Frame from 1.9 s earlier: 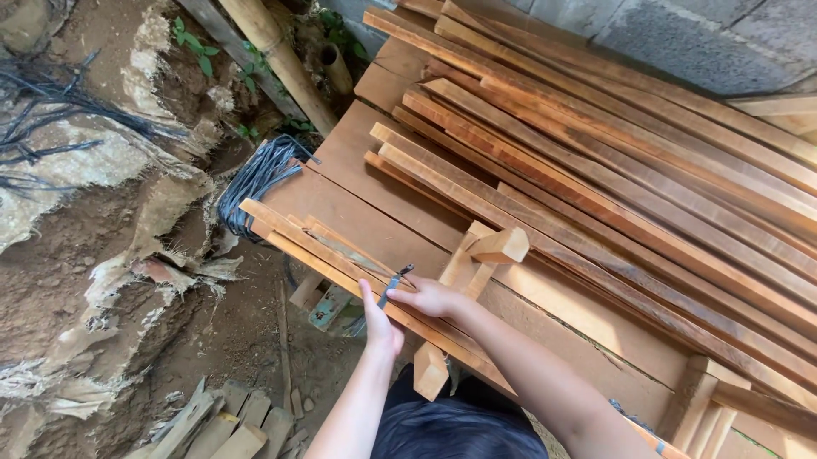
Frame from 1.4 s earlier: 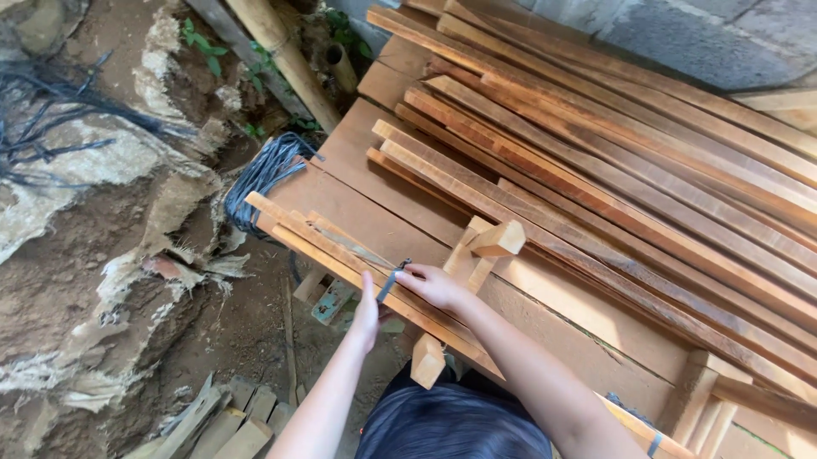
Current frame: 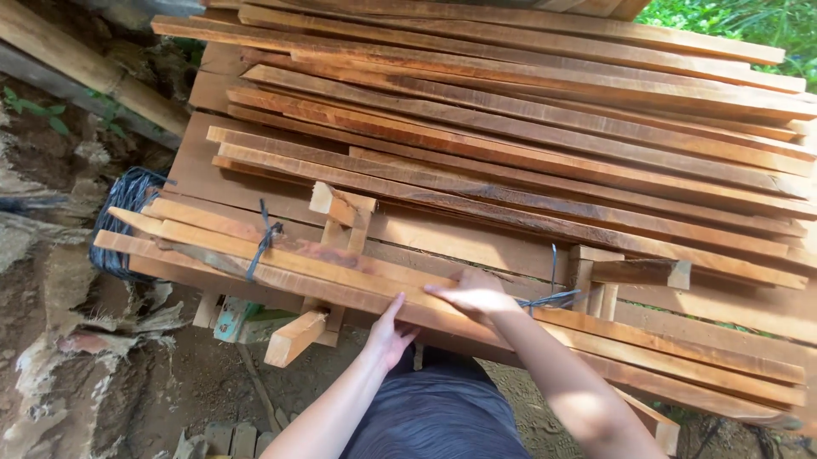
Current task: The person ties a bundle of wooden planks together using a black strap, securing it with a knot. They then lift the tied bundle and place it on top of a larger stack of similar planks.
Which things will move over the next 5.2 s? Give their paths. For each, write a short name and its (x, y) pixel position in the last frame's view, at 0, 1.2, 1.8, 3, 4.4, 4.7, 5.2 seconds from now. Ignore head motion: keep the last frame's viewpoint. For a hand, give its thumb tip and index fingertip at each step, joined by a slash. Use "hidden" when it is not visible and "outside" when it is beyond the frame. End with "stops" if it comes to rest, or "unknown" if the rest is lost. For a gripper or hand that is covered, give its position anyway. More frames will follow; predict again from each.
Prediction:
tied bundle of wooden planks: (408, 296) (412, 316) (410, 312) (433, 324) (355, 297) (359, 289) (360, 296)
left hand: (403, 290)/(397, 306) (512, 374)/(538, 306) (508, 363)/(537, 306) (417, 342)/(445, 292) (218, 277)/(239, 276) (245, 272)/(260, 276) (244, 276)/(267, 285)
right hand: (427, 289)/(447, 297) (591, 371)/(556, 367) (601, 361)/(566, 350) (471, 364)/(474, 297) (233, 266)/(267, 261) (237, 268)/(268, 263) (260, 261)/(273, 246)

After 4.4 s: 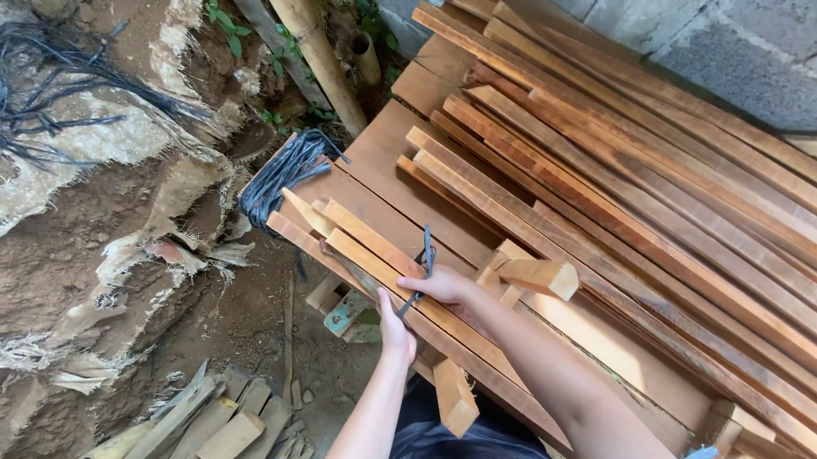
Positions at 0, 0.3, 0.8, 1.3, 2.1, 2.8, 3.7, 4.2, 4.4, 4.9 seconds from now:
tied bundle of wooden planks: (508, 376) (504, 362) (503, 370) (529, 405) (540, 423) (533, 423) outside outside outside outside
left hand: (378, 286)/(384, 285) (390, 284)/(389, 286) (390, 289)/(391, 298) (448, 414)/(448, 413) (504, 403)/(503, 395) (503, 399)/(501, 390) outside outside outside outside
right hand: (398, 283)/(414, 282) (395, 283)/(411, 282) (426, 291)/(435, 276) (602, 434)/(606, 426) outside/(602, 438) outside/(608, 456) outside outside outside outside

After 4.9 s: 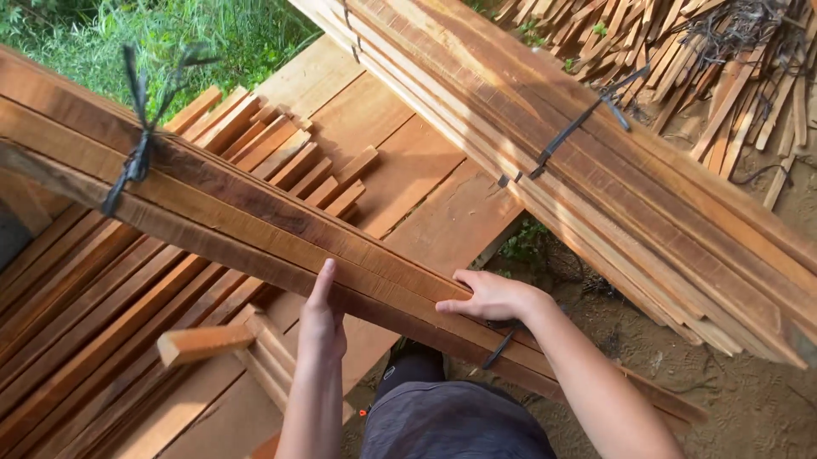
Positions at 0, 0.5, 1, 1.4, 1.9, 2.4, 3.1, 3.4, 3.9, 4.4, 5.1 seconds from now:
tied bundle of wooden planks: (355, 274) (370, 198) (367, 160) (370, 146) (360, 123) (375, 122) (379, 128) stops
left hand: (334, 262)/(325, 267) (349, 164)/(342, 181) (320, 129)/(334, 159) (320, 114)/(328, 147) (332, 101)/(326, 121) (359, 124)/(354, 133) (362, 134)/(356, 141) (381, 142)/(372, 145) (383, 148)/(375, 150) (384, 152)/(373, 150) (388, 158)/(375, 156)
right hand: (434, 308)/(455, 296) (420, 216)/(441, 225) (402, 169)/(425, 182) (393, 147)/(417, 166) (390, 140)/(412, 155) (396, 181)/(417, 135) (400, 180)/(420, 137) (400, 173)/(421, 131) (402, 173)/(421, 127) stops

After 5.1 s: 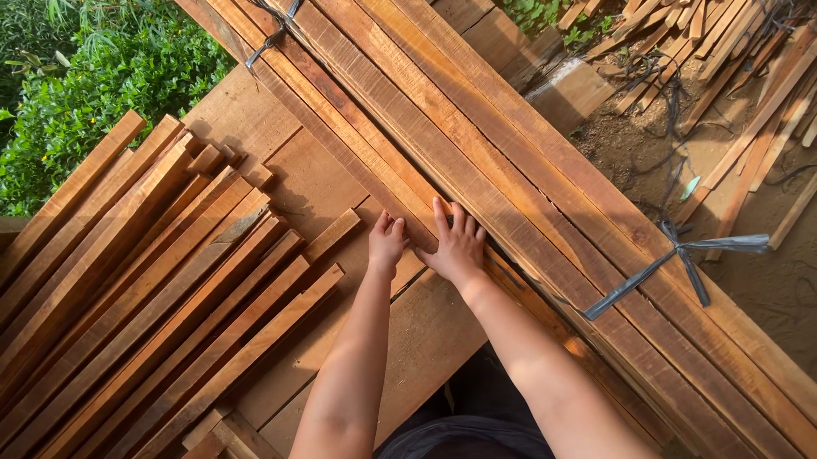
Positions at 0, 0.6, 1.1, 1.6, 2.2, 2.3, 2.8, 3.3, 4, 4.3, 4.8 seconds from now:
tied bundle of wooden planks: (392, 181) (401, 125) stops
left hand: (399, 221)/(383, 211) (397, 272)/(360, 250) (384, 385)/(334, 374) outside outside outside outside outside outside outside outside
right hand: (418, 252)/(435, 197) (426, 300)/(444, 250) (428, 431)/(439, 379) outside outside outside outside outside outside (62, 425)/(29, 392) (134, 376)/(123, 356)

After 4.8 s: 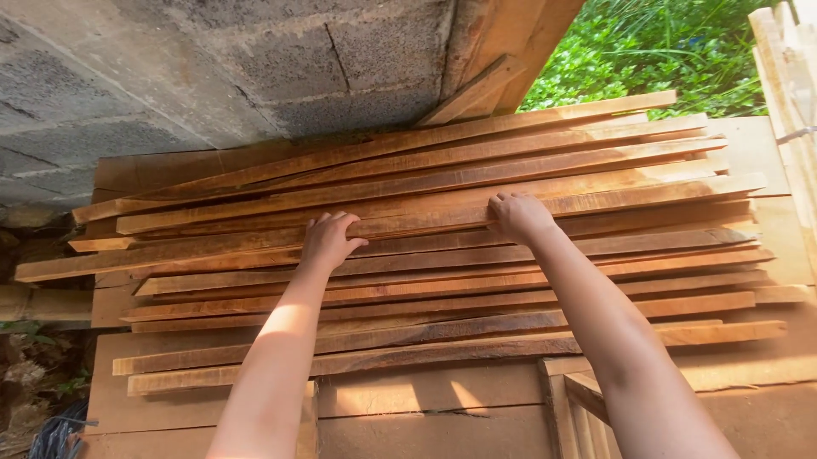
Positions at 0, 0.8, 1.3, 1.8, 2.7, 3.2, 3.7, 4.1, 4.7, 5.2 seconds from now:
long orange-brown wooden plank: (402, 226) (423, 351) stops
long brown plank with tapered end: (389, 143) (389, 143) (389, 143) (404, 175) (410, 232) (421, 265) stops
square-ended brown wooden plank: (408, 172) (408, 172) (408, 172) (408, 172) (420, 236) (429, 277) (429, 277) (429, 277) hidden hidden
long golden wooden plank: hidden hidden hidden hidden hidden (402, 231) (411, 237) (417, 239) (416, 285) (414, 301)
left hand: (363, 240)/(358, 223) (369, 267)/(361, 257) (366, 182)/(330, 157) (358, 196)/(333, 176) (347, 259)/(345, 225) (366, 239)/(354, 224) (385, 240)/(364, 229) (394, 250)/(367, 232) (400, 313)/(370, 288) (383, 329)/(372, 302)
right hand: (497, 228)/(496, 207) (501, 254)/(510, 239) (474, 154)/(497, 125) (476, 179)/(493, 154) (512, 238)/(507, 205) (497, 225)/(502, 209) (464, 227)/(488, 214) (466, 239)/(491, 223) (483, 302)/(499, 272) (494, 327)/(488, 288)

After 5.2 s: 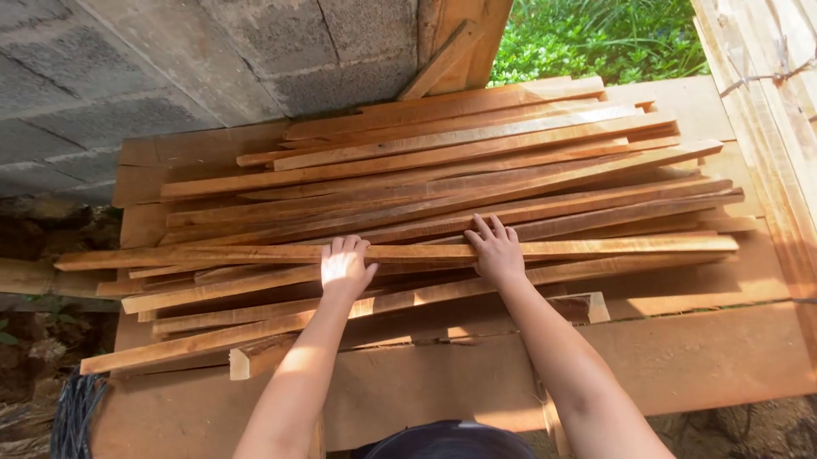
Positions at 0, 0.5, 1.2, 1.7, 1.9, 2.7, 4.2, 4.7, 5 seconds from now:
long brown plank with tapered end: (415, 212) (415, 212) (424, 208) (429, 227) (429, 231) (431, 241) (441, 219) stops
long golden wooden plank: (406, 252) (410, 248) (412, 276) (412, 276) (412, 276) (412, 276) (417, 282) (433, 278) (433, 275)
left hand: (377, 267)/(367, 244) (382, 263)/(364, 240) (368, 228)/(344, 211) (357, 229)/(341, 233) (368, 244)/(341, 237) (358, 259)/(341, 252) (373, 300)/(373, 277) (379, 293)/(382, 273) (393, 292)/(393, 276)
right hand: (477, 266)/(471, 230) (467, 257)/(472, 223) (461, 213)/(474, 187) (466, 230)/(483, 214) (458, 248)/(479, 222) (461, 247)/(476, 229) (458, 292)/(460, 271) (480, 283)/(471, 261) (476, 280)/(471, 263)

